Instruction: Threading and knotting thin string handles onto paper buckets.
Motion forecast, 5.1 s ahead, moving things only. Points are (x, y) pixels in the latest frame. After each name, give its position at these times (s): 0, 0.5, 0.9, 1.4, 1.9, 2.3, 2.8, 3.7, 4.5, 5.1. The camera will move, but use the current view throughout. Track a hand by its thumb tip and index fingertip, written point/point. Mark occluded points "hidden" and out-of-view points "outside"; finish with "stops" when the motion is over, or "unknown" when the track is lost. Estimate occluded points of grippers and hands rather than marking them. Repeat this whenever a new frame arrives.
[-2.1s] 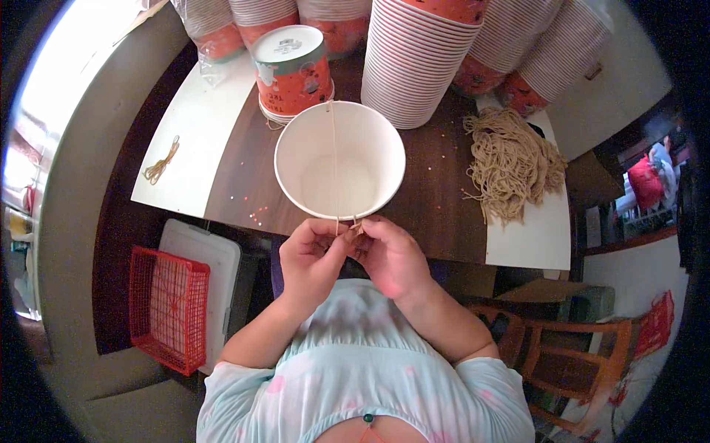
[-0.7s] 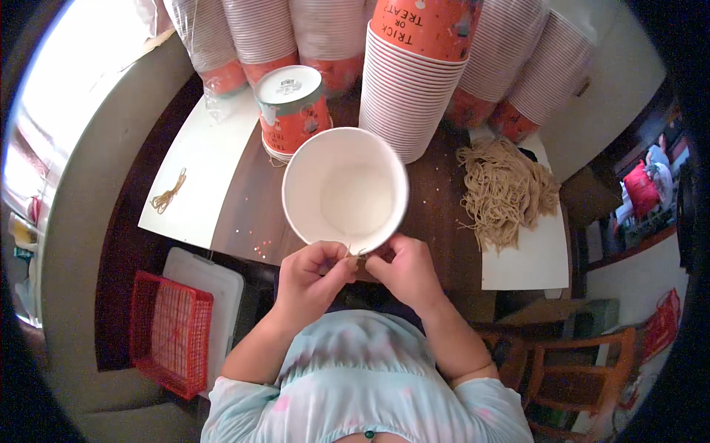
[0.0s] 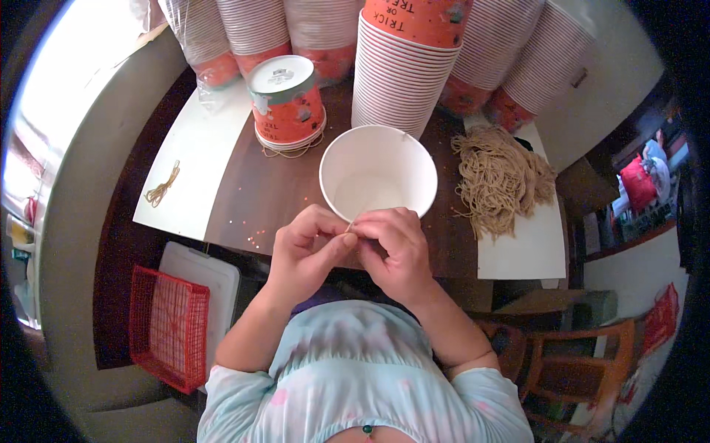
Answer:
orange paper bucket: (378, 177) (370, 174) (375, 178) (263, 106) (276, 81) (285, 93) stops
orange paper bucket: (416, 20) (416, 20) (416, 20) (416, 20) (416, 20) (416, 20) outside outside (386, 166) (373, 201)
orange paper bucket: hidden hidden hidden hidden hidden hidden (415, 28) outside (419, 23) (419, 23)
thin twine string: (354, 223) (324, 208) (328, 219) (304, 180) (286, 149) stops
left hand: (351, 238)/(346, 236) (308, 229)/(307, 229) (315, 246)/(308, 244) (218, 152)/(226, 120) (285, 110)/(242, 83) (291, 123)/(244, 89) (437, 45)/outside (427, 22)/outside (328, 154)/(333, 124) (330, 167)/(338, 155)
right hand: (355, 245)/(358, 229) (356, 240)/(359, 235) (397, 144)/(406, 118) (345, 151)/(324, 94) (292, 89)/(302, 61) (395, 23)/outside outside unknown

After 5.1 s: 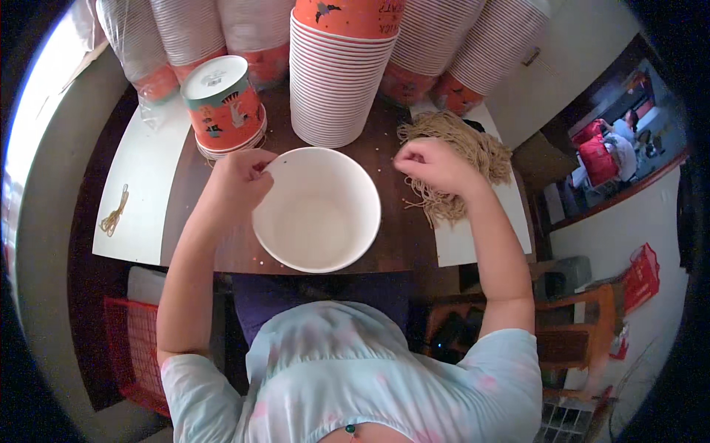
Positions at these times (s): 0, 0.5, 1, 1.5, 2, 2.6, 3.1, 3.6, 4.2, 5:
orange paper bucket: (316, 209) (322, 206) (334, 208) stops
thin twine string: hidden hidden (411, 207) (407, 207) (401, 188) (460, 109) (432, 98) (433, 111) (399, 214) (357, 228)
left hand: (270, 177)/(278, 163) (268, 177)/(267, 164) (313, 185)/(313, 167) (307, 202)/(309, 182) (326, 186)/(327, 172) (422, 98)/(414, 85) (443, 64)/(433, 63) (456, 15)/(445, 19) (375, 160)/(378, 149) (348, 230)/(349, 229)
right hand: (397, 169)/(396, 168) (414, 204)/(417, 202) (421, 204)/(422, 199) (417, 206)/(415, 203) (420, 172)/(420, 171) (475, 75)/(469, 72) (425, 115)/(415, 117) (444, 182)/(442, 160) (390, 160)/(381, 150) (368, 230)/(370, 223)

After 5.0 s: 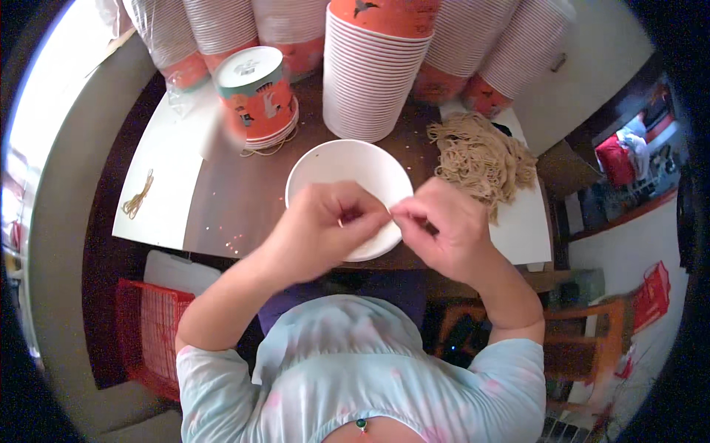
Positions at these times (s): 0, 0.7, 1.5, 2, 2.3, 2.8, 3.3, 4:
orange paper bucket: (348, 183) (356, 213) (367, 221) (383, 190) (371, 181) (357, 159) (352, 172) (352, 166)
thin twine string: (392, 217) (407, 196) (420, 180) (330, 192) (346, 197) (347, 208) (346, 262) (345, 265)
left hand: (383, 219)/(383, 218) (309, 177)/(311, 162) (310, 174)/(318, 172) (320, 192)/(323, 188) (298, 199)/(302, 201) (324, 216)/(335, 206) (329, 233)/(328, 211) (331, 241)/(325, 218)
right hand: (402, 219)/(404, 212) (339, 175)/(340, 176) (335, 177)/(336, 181) (334, 189)/(338, 188) (378, 252)/(373, 196) (354, 224)/(370, 225) (362, 241)/(358, 225) (354, 228)/(345, 214)

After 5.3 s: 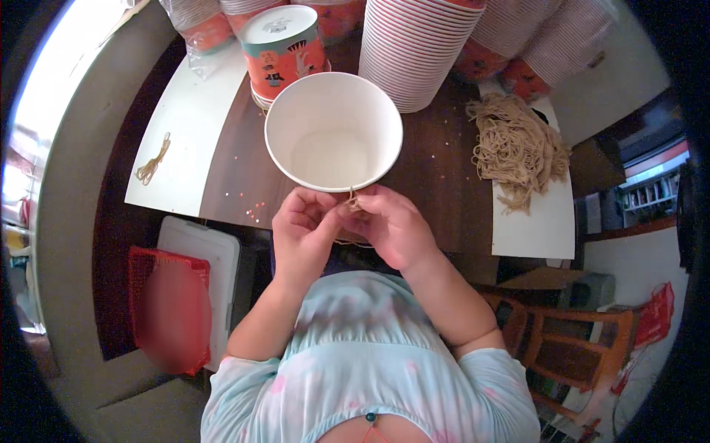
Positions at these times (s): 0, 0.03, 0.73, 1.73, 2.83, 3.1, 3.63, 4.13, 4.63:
left hand: (342, 206)/(331, 199) (342, 207)/(332, 200) (338, 216)/(339, 208) (338, 206)/(331, 200) (340, 207)/(322, 197) (331, 209)/(313, 201) (335, 215)/(333, 204) (337, 215)/(338, 205) (336, 220)/(337, 218)
right hand: (364, 197)/(347, 192) (364, 197)/(347, 191) (358, 193)/(346, 193) (361, 210)/(366, 190) (351, 206)/(347, 193) (345, 212)/(330, 201) (356, 199)/(341, 198) (355, 198)/(337, 199) (365, 183)/(366, 184)

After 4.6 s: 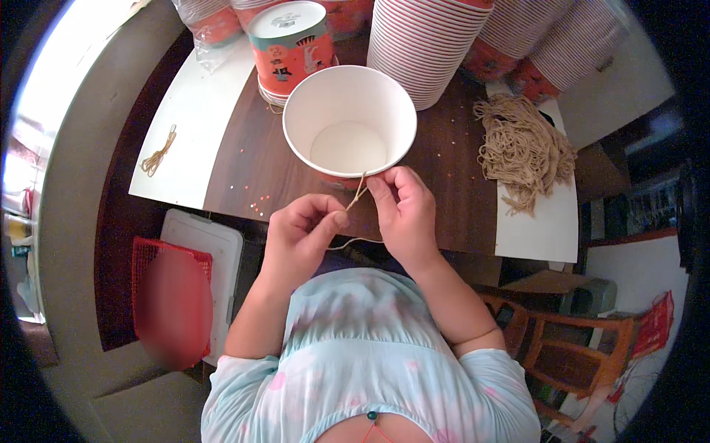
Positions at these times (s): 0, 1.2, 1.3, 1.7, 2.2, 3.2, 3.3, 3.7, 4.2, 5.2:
orange paper bucket: (349, 124) (385, 157) (378, 150) (380, 151) (380, 151) (367, 199) (365, 204) (373, 209) (376, 207) (407, 193)
thin twine string: (354, 202) (364, 206) (378, 210) (413, 191) (357, 134) (406, 236) (400, 236) (408, 243) (404, 238) (444, 222)
left hand: (340, 216)/(341, 214) (256, 178)/(255, 187) (315, 162)/(306, 175) (335, 151)/(329, 176) (350, 124)/(349, 139) (338, 140)/(347, 138) (339, 141)/(346, 140) (341, 147)/(346, 147) (356, 147)/(339, 147) (350, 146)/(357, 143)
right hand: (371, 180)/(372, 181) (449, 216)/(441, 171) (426, 214)/(414, 122) (408, 132)/(406, 147) (348, 148)/(331, 119) (415, 152)/(419, 151) (415, 158)/(419, 156) (417, 162)/(420, 159) (410, 159)/(414, 157) (371, 146)/(375, 152)

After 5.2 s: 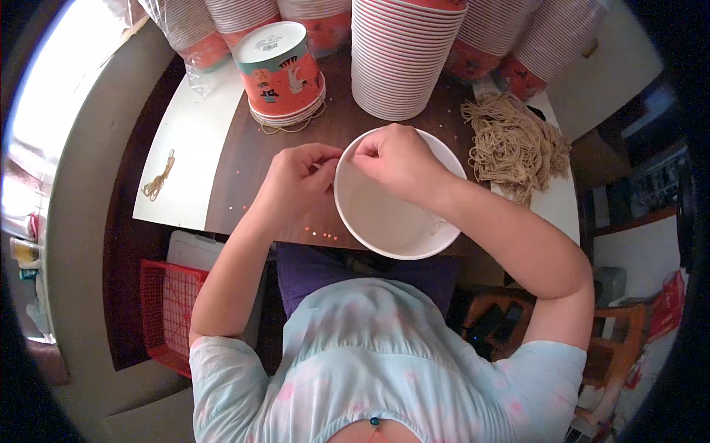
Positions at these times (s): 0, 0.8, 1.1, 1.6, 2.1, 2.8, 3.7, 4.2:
orange paper bucket: (397, 202) (413, 187) (412, 188) (413, 184) (412, 185) (411, 182) (418, 207) (415, 191)
thin twine string: (435, 227) (466, 189) (467, 185) (470, 181) (463, 186) (462, 179) (353, 231) (348, 220)
left hand: (337, 161)/(344, 157) (341, 193)/(346, 182) (341, 195)/(345, 187) (344, 192)/(345, 184) (344, 196)/(346, 187) (341, 199)/(338, 196) (343, 217)/(349, 221) (350, 233)/(350, 230)
right hand: (357, 159)/(362, 164) (360, 180)/(369, 187) (363, 180)/(368, 186) (373, 179)/(376, 182) (366, 184)/(367, 187) (366, 197)/(364, 188) (356, 219)/(357, 204) (371, 238)/(373, 231)

